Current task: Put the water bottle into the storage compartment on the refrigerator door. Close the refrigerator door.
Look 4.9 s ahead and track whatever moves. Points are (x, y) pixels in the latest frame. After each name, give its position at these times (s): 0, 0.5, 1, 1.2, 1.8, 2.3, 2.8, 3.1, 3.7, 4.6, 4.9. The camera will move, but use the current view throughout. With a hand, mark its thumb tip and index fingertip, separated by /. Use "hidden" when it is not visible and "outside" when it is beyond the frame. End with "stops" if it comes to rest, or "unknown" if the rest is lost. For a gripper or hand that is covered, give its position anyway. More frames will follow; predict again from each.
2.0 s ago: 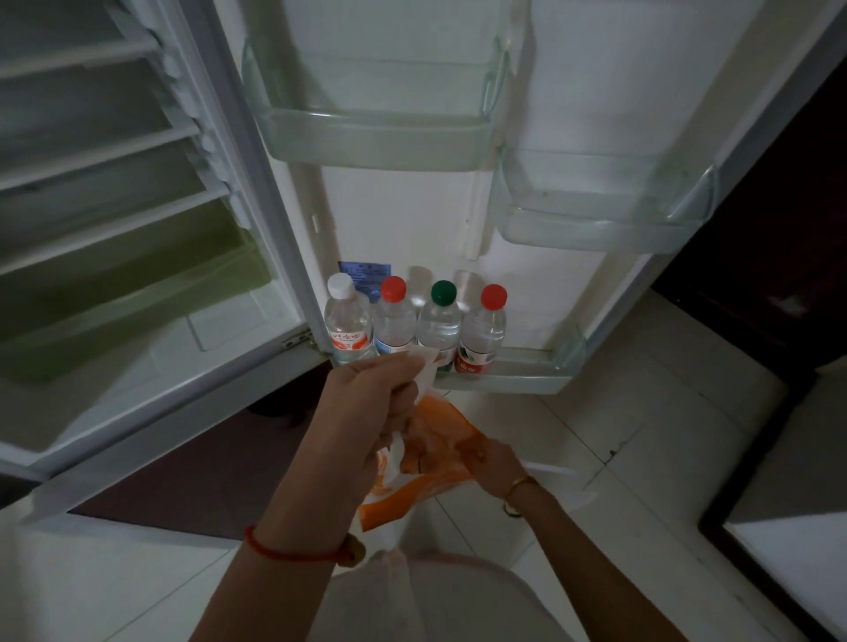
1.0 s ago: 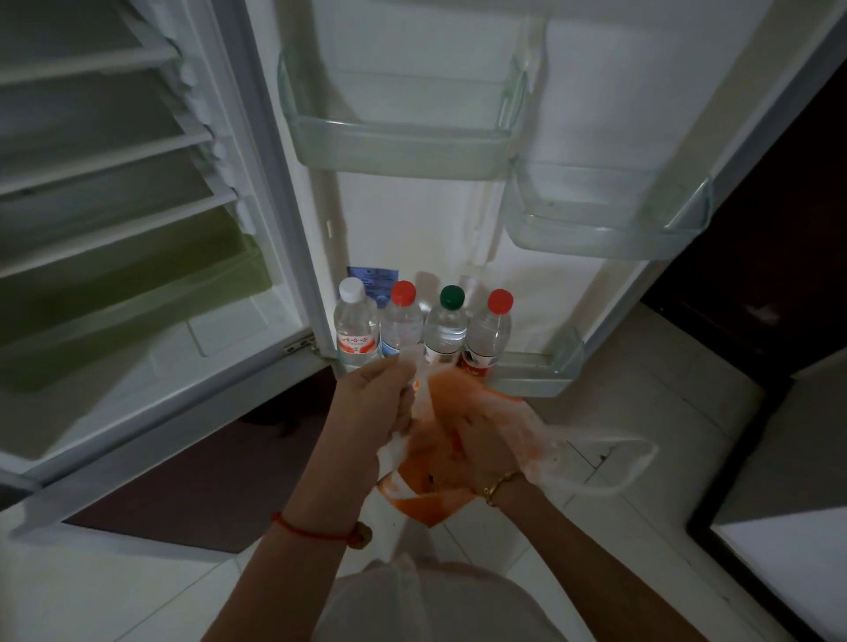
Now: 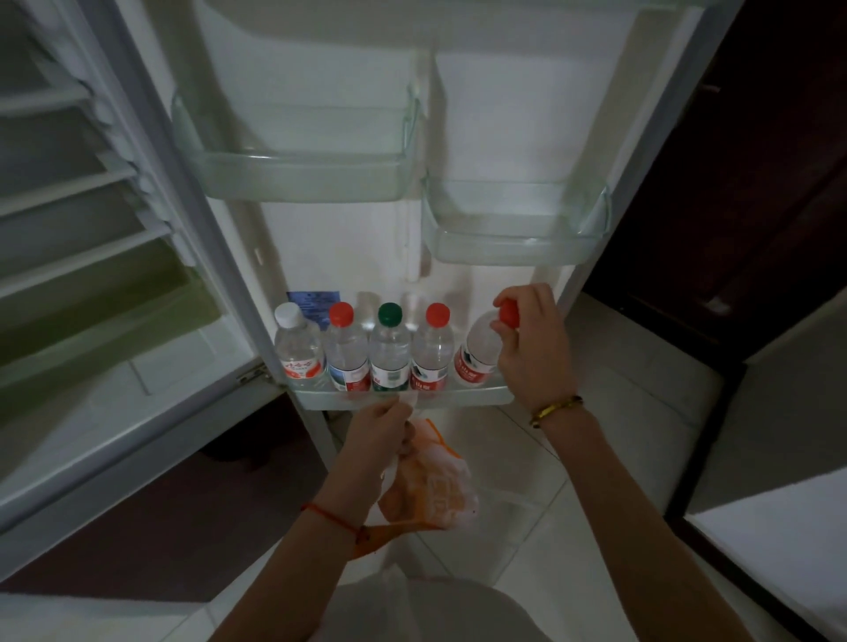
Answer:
orange and clear plastic bag: (426, 490) (427, 493) (394, 496) (367, 496) (271, 560) (185, 638) outside stops
left hand: (410, 407)/(416, 418) (401, 406)/(415, 413) (364, 422)/(376, 419) (316, 441)/(323, 448) (143, 584)/(152, 578) outside (40, 606)/(57, 584) (92, 542)/(107, 516) (265, 449)/(271, 416) (635, 308)/(638, 264) (635, 280)/(635, 230)
right hand: (499, 323)/(500, 307) (476, 327)/(474, 312) (467, 335)/(469, 323) (417, 384)/(412, 379) (253, 486)/(246, 489) (177, 543)/(172, 546) (189, 535)/(182, 526) (229, 509)/(223, 493) (393, 431)/(388, 411) (674, 252)/(673, 226) (660, 197)/(665, 168)

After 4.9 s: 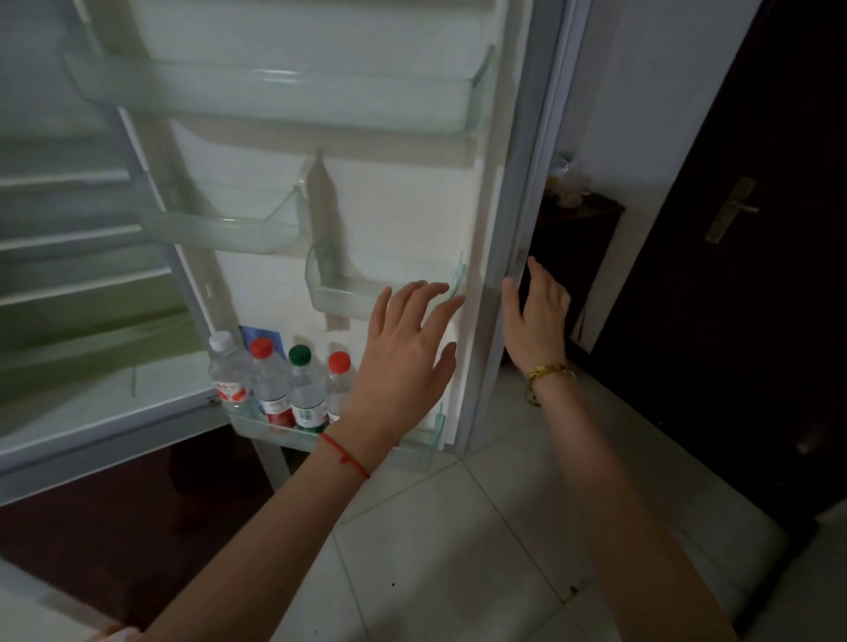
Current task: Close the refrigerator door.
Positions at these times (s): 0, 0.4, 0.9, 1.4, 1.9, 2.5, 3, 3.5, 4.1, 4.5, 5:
dark red refrigerator door with white lining: (337, 205) (342, 207) (328, 223) (267, 290) (100, 440) outside outside outside outside outside outside
left hand: (446, 343)/(454, 300) (465, 349)/(471, 303) (476, 385)/(485, 334) (440, 472)/(452, 402) outside/(271, 554) outside outside outside outside outside outside
right hand: (510, 280)/(531, 258) (520, 258)/(531, 249) (522, 305)/(537, 282) (501, 374)/(500, 351) (347, 533)/(349, 488) outside outside outside outside outside outside

